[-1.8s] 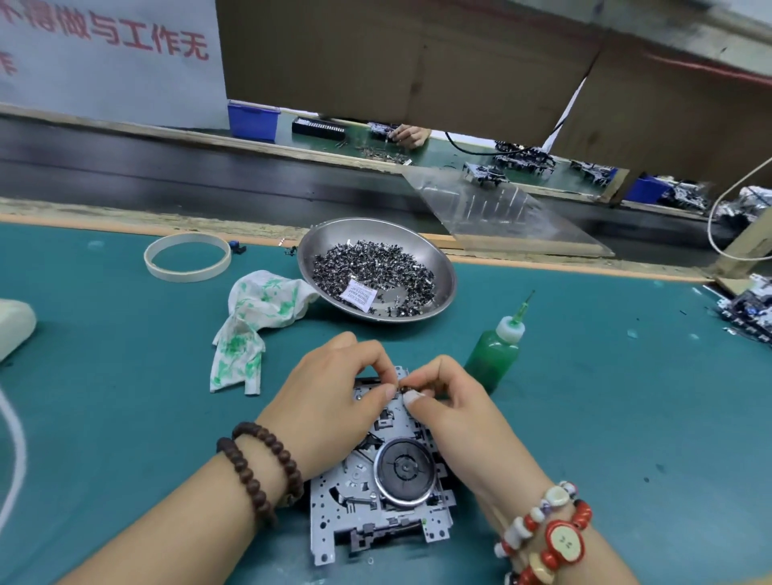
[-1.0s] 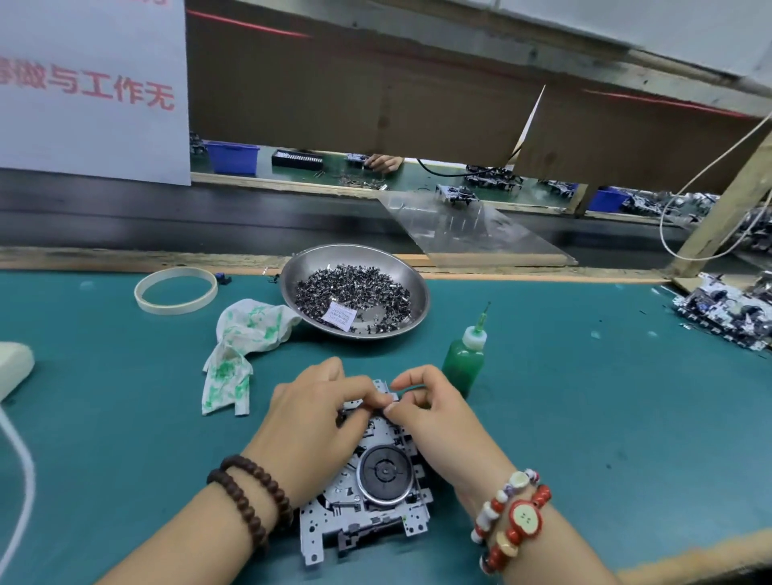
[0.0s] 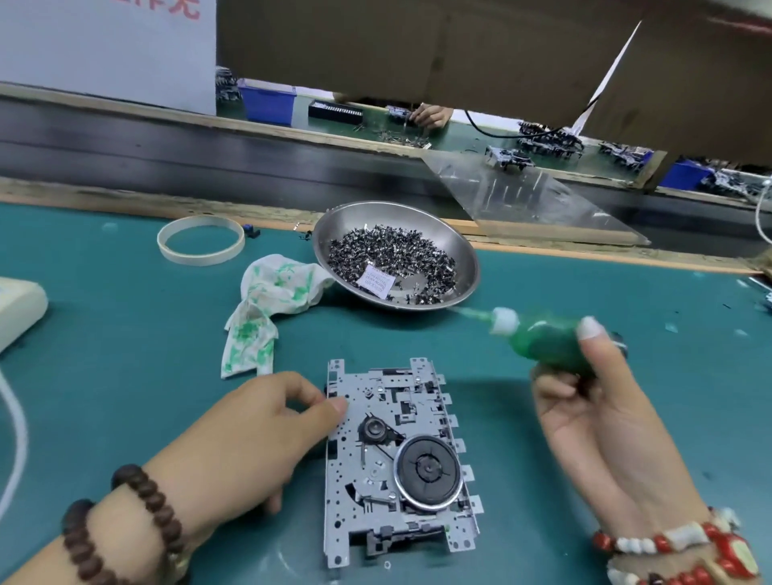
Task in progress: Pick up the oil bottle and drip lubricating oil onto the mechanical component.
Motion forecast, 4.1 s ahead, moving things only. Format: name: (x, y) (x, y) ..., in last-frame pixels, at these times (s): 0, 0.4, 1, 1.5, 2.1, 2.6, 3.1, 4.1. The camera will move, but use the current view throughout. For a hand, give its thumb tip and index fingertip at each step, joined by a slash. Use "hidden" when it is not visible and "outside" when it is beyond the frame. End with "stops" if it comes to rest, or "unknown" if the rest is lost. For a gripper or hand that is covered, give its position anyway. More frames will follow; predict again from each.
green oil bottle: (557, 340) (604, 343) (562, 360) (547, 362) (545, 365) (549, 365) (550, 366) (559, 364)
left hand: (353, 397)/(333, 426) (352, 411)/(302, 446) (345, 410)/(296, 444) (346, 409)/(306, 441) (346, 408)/(304, 445) (347, 406)/(303, 445) (347, 406)/(303, 445) (347, 403)/(305, 438)
right hand: (575, 329)/(566, 328) (622, 328)/(615, 329) (557, 355)/(528, 351) (535, 361)/(511, 352) (529, 366)/(511, 356) (517, 352)/(520, 357) (532, 360)/(520, 354) (543, 356)/(542, 356)

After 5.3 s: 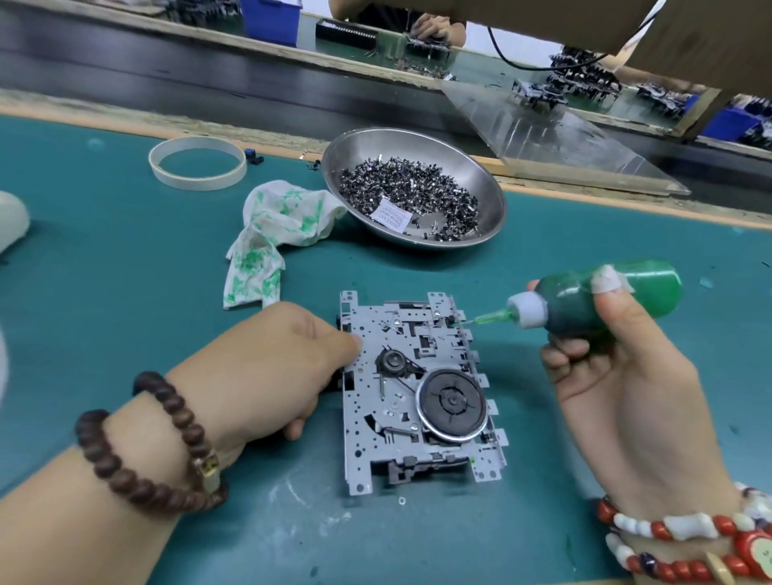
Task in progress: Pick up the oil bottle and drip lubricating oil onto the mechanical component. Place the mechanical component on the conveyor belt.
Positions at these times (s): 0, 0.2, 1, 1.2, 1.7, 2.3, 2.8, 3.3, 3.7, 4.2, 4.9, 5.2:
grey metal cassette mechanism: (417, 388) (417, 388) (417, 388) (417, 388) (417, 388) (417, 388) (417, 388) (400, 349) (444, 327) outside (558, 105) (545, 120)
green oil bottle: (601, 299) (532, 315) (517, 320) (516, 322) (528, 323) (547, 319) (556, 320) (569, 294) (540, 306) stops
left hand: (360, 339)/(312, 377) (362, 336)/(311, 377) (365, 333)/(315, 366) (364, 332)/(317, 366) (365, 335)/(314, 370) (367, 335)/(314, 363) (363, 345)/(343, 383) (341, 315)/(317, 350) (359, 287)/(335, 341) outside (543, 124)/(540, 119) (529, 137)/(517, 129)
right hand: (600, 287)/(575, 287) (534, 315)/(490, 310) (508, 318)/(462, 313) (507, 317)/(461, 316) (519, 322)/(474, 324) (541, 308)/(507, 301) (579, 286)/(539, 288) (529, 317)/(551, 273) (547, 331)/(593, 270) outside (563, 145)/(558, 137) (555, 147)/(552, 145)

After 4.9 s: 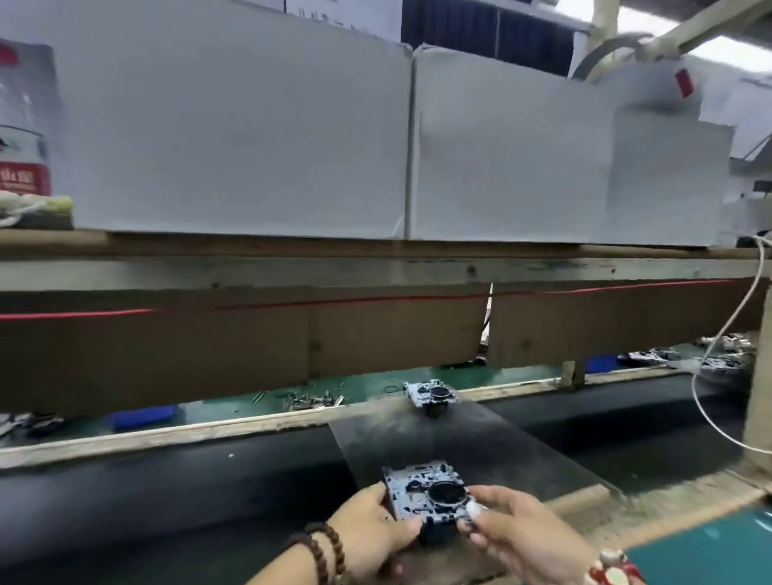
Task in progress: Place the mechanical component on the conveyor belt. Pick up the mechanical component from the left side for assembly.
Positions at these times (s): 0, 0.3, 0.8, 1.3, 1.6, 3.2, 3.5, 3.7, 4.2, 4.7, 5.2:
grey metal cassette mechanism: (428, 492) (428, 496) (365, 408) stops
left hand: (423, 514)/(421, 492) (419, 511)/(405, 490) (380, 464)/(364, 468) (361, 564)/(404, 559) outside unknown
right hand: (459, 517)/(451, 498) (455, 505)/(452, 495) (441, 458)/(446, 444) (438, 576)/outside outside unknown

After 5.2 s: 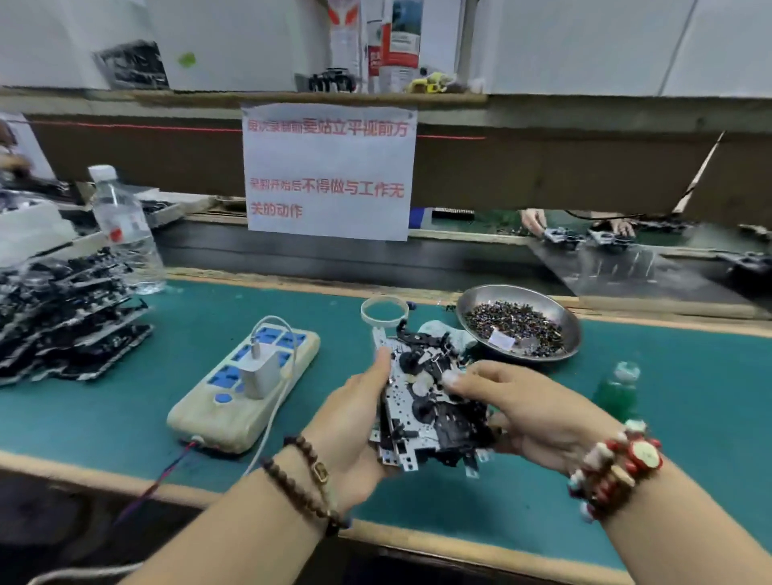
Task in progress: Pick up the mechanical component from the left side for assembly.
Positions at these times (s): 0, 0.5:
grey metal cassette mechanism: (429, 398) (420, 454)
left hand: (389, 345)/(433, 368) (389, 434)/(371, 443)
right hand: (434, 381)/(445, 389) (431, 438)/(439, 434)

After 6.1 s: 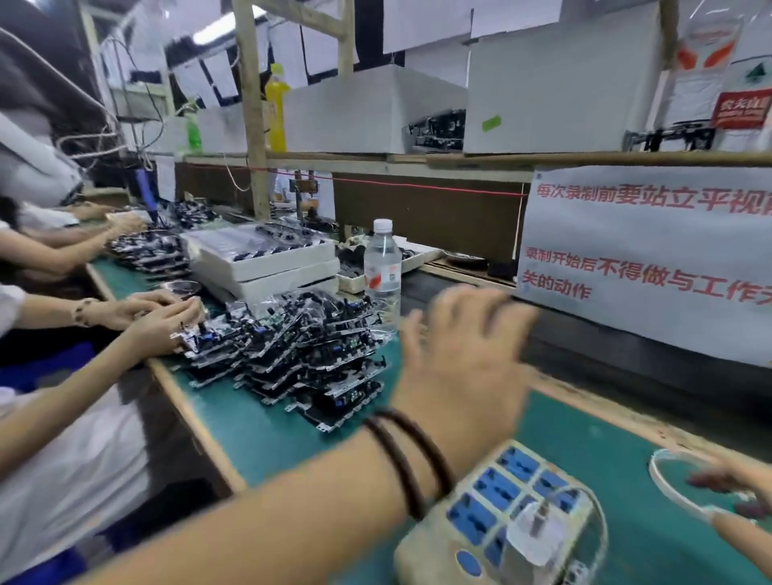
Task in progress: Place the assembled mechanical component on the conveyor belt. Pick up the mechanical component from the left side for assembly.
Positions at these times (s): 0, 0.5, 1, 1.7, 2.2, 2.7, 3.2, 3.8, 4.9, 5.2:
grey metal cassette mechanism: (341, 338) (341, 338) hidden hidden (349, 309) (409, 253) outside outside outside outside
grey metal cassette mechanism: (338, 314) hidden hidden hidden (349, 294) (389, 221) (602, 374) (627, 553) (570, 481) (561, 475)

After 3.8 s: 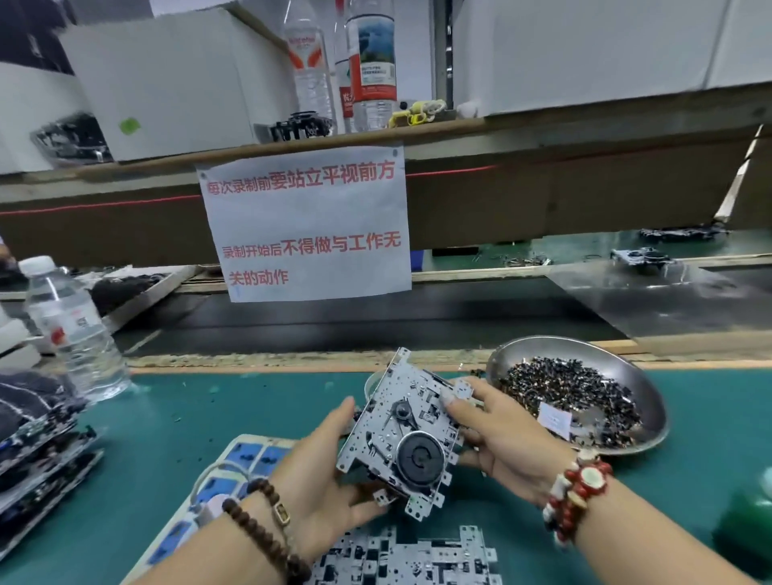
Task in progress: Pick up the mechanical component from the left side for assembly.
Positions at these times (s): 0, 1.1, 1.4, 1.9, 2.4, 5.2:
grey metal cassette mechanism: (408, 432) (457, 447) (437, 461) (442, 467) (445, 477) hidden
grey metal cassette mechanism: (372, 464) (328, 433) (326, 432) (329, 471) (349, 481) hidden
left hand: (365, 401)/(384, 422) (317, 383)/(323, 365) (325, 370)/(343, 367) (356, 404)/(385, 402) (370, 412)/(377, 418) unknown
right hand: (430, 402)/(433, 374) (468, 402)/(462, 391) (433, 413)/(441, 388) (440, 414)/(431, 401) (442, 421)/(435, 409) unknown

